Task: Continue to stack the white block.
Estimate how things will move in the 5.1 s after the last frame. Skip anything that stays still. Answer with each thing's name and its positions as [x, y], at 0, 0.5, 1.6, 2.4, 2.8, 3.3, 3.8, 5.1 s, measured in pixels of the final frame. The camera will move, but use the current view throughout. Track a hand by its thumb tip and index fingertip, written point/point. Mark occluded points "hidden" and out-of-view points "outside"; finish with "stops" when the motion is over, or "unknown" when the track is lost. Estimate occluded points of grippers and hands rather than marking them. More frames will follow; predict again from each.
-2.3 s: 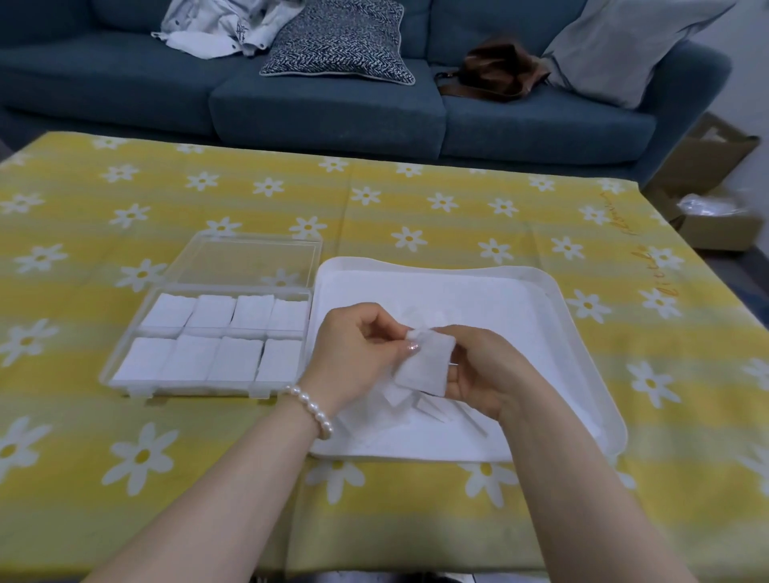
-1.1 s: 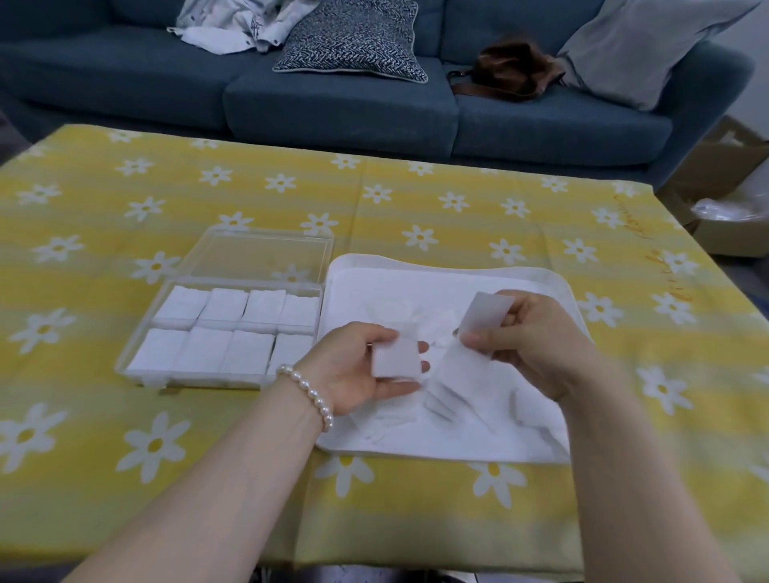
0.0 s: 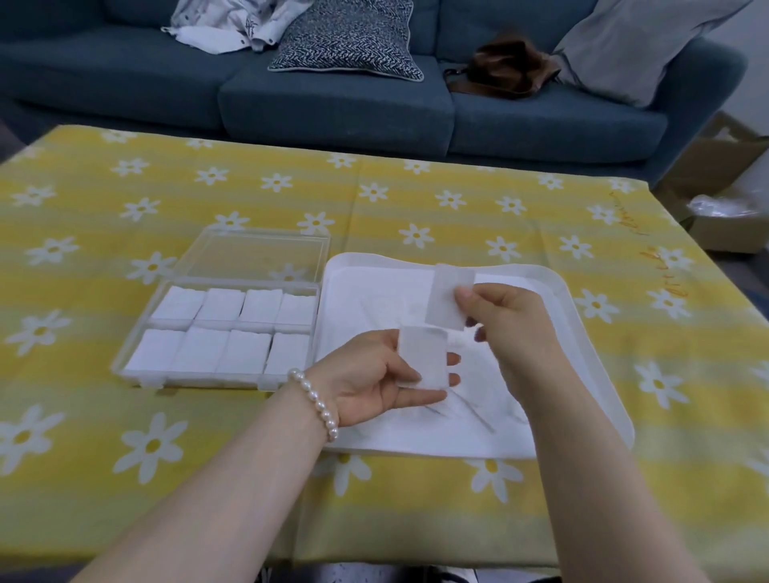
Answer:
stack of white cotton pads: [423, 357] [413, 342] [406, 339] [378, 333] [407, 342] [404, 329] [401, 323] [404, 331]
white cotton pad: [449, 297] [415, 336] hidden hidden hidden hidden hidden hidden
white cotton pad: hidden hidden hidden [462, 361] [433, 330] [418, 334] [410, 340] hidden
left hand: [419, 385]/[454, 351] [413, 334]/[443, 330] [402, 325]/[428, 326] [382, 322]/[393, 319] [406, 326]/[431, 318] [409, 310]/[443, 311] [397, 299]/[424, 296] [407, 292]/[434, 303]
right hand: [454, 290]/[451, 317] [418, 329]/[433, 343] [451, 309]/[468, 324] [465, 366]/[484, 370] [430, 320]/[447, 322] [408, 315]/[425, 325] [418, 337]/[430, 325] [414, 331]/[414, 327]

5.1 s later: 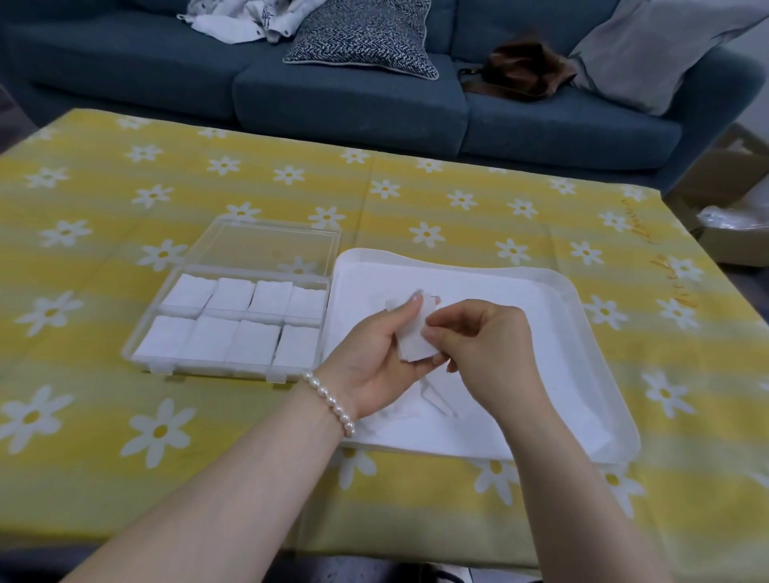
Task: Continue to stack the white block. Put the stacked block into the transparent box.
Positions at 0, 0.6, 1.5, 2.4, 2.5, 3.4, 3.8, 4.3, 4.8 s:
stack of white cotton pads: [416, 328] [425, 338] [425, 348] [428, 341] [426, 341] [369, 314] [363, 319] [385, 332] [424, 335]
white cotton pad: hidden hidden hidden hidden hidden [439, 321] [437, 319] [441, 298] [427, 333]
left hand: [420, 290]/[447, 302] [447, 336]/[461, 320] [457, 344]/[464, 335] [424, 300]/[475, 315] [420, 298]/[473, 313] [391, 301]/[402, 298] [380, 302]/[391, 302] [396, 319]/[407, 318] [424, 323]/[454, 318]
right hand: [425, 329]/[426, 325] [447, 310]/[453, 330] [452, 330]/[449, 300] [413, 381]/[417, 308] [409, 383]/[416, 307] [511, 321]/[510, 318] [423, 322]/[460, 309] [460, 292]/[457, 283] [435, 314]/[448, 299]

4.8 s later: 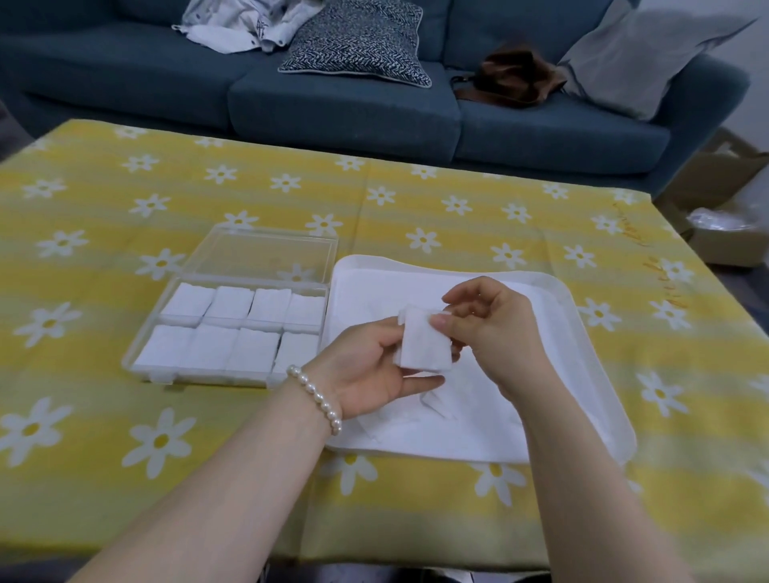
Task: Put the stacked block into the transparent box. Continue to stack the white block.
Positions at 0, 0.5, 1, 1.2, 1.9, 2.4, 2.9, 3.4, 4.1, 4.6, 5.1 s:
stack of white cotton pads: [423, 340] [419, 337] [250, 305] [228, 324] [290, 347] [300, 348] [294, 348] stops
stack of white cotton pads: hidden hidden hidden hidden hidden hidden hidden hidden [395, 363] [384, 350] [382, 325]
white cotton pad: hidden hidden hidden hidden hidden hidden hidden hidden [441, 338] [401, 337] [413, 310]
left hand: [423, 328]/[452, 323] [422, 317]/[448, 324] [256, 297]/[232, 285] [240, 318]/[204, 313] [295, 343]/[282, 346] [312, 351]/[292, 346] [357, 335]/[354, 337] [414, 406]/[398, 363] [386, 351]/[386, 352] [370, 328]/[367, 327] [371, 315]/[389, 312]
right hand: [433, 319]/[446, 305] [428, 314]/[438, 299] [387, 314]/[398, 321] [354, 318]/[366, 327] [362, 302]/[369, 321] [434, 350]/[441, 346] [397, 380]/[409, 360] [426, 381]/[423, 370] [436, 336]/[456, 347] [401, 334]/[399, 336] [413, 304]/[422, 313]

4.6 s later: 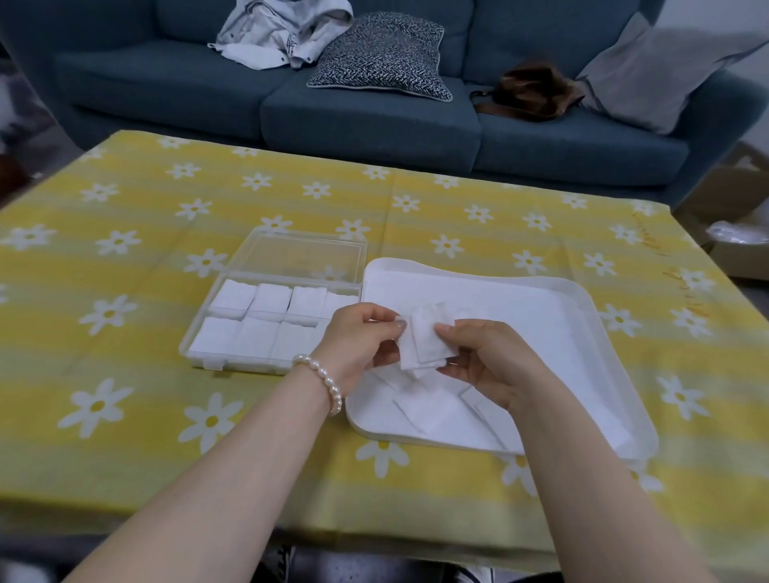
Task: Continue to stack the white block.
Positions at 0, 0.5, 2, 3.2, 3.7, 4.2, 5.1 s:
stack of white cotton pads: [417, 344] [415, 321] [416, 329] [382, 324] [363, 320] [357, 310] [397, 328]
white cotton pad: [433, 332] [446, 307] [451, 311] hidden hidden hidden hidden
white cotton pad: hidden hidden hidden hidden [409, 366] [402, 347] [469, 310]
left hand: [404, 323]/[401, 322] [405, 311]/[422, 309] [406, 313]/[428, 316] [380, 318]/[386, 310] [362, 313]/[367, 305] [354, 303]/[357, 297] [391, 315]/[402, 311]
right hand: [433, 329]/[431, 331] [445, 301]/[455, 309] [454, 294]/[456, 293] [425, 364]/[447, 362] [415, 379]/[430, 362] [410, 336]/[413, 336] [469, 315]/[471, 294]

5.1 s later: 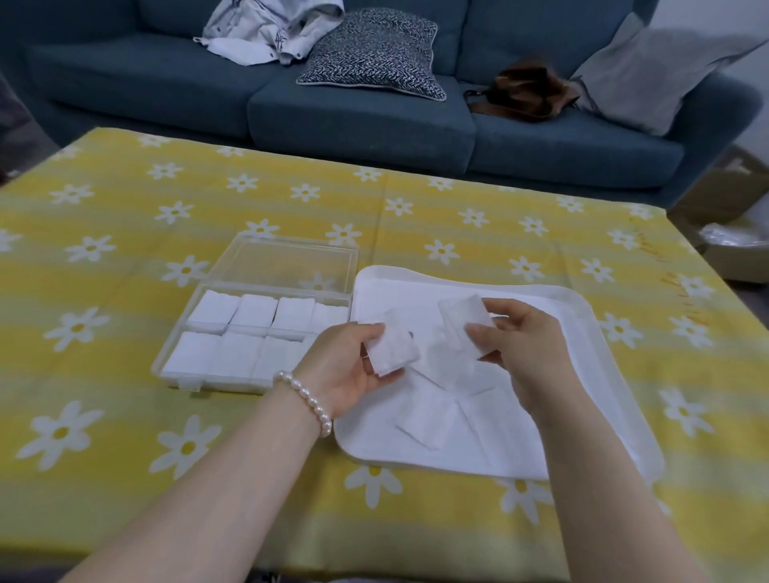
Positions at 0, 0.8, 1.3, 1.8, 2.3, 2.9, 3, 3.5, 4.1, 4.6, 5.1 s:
stack of white cotton pads: [389, 344] [390, 353] [397, 360] [400, 369] [404, 373] [410, 378] [410, 379] [404, 377] [405, 379] [408, 371] [410, 376]
white cotton pad: [466, 325] [426, 329] [421, 331] [429, 337] [433, 335] [439, 327] [439, 327] [429, 337] [435, 337] [448, 331] [413, 374]
left hand: [383, 330]/[395, 325] [404, 322]/[421, 317] [410, 321]/[440, 325] [413, 317]/[446, 325] [420, 320]/[451, 324] [425, 329]/[456, 329] [423, 326]/[456, 330] [424, 325]/[452, 328] [426, 331]/[457, 332] [409, 303]/[459, 340] [384, 298]/[438, 348]
right hand: [466, 330]/[468, 308] [427, 328]/[442, 317] [425, 318]/[444, 325] [422, 384]/[446, 334] [409, 369]/[440, 333] [412, 364]/[445, 331] [412, 364]/[445, 331] [404, 380]/[435, 337] [411, 379]/[432, 319] [432, 367]/[456, 327] [388, 415]/[408, 348]

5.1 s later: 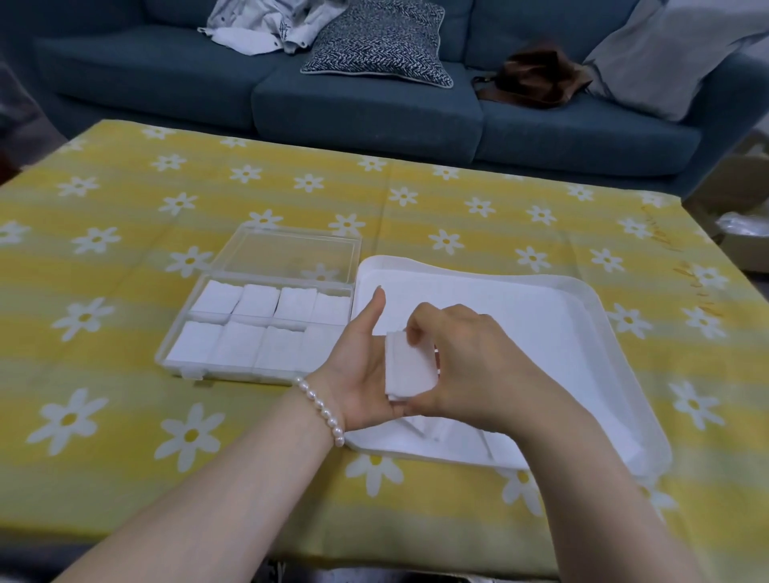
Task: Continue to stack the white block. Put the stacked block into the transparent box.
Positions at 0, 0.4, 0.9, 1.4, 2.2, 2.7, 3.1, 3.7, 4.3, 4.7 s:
stack of white cotton pads: [411, 365] [398, 368] [277, 326] [283, 338] [288, 346] [279, 346] stops
bunch of white cotton pads: hidden hidden hidden [574, 437] [574, 437] [574, 437] [601, 433] [583, 457] [444, 301] [437, 302]
left hand: [385, 287]/[439, 337] [411, 295]/[439, 334] [288, 315]/[309, 299] [280, 331]/[268, 323] [284, 335]/[275, 318] [421, 372]/[422, 359] [499, 428]/[522, 414] [462, 388]/[465, 388] [429, 316]/[453, 314] [413, 322]/[426, 317]
right hand: [387, 404]/[408, 338] [380, 404]/[396, 343] [351, 291]/[354, 300] [371, 302]/[375, 316] [439, 307]/[440, 311] [552, 378]/[545, 368] [594, 424]/[612, 404] [531, 437]/[543, 410] [440, 301]/[452, 317] [432, 293]/[440, 308]

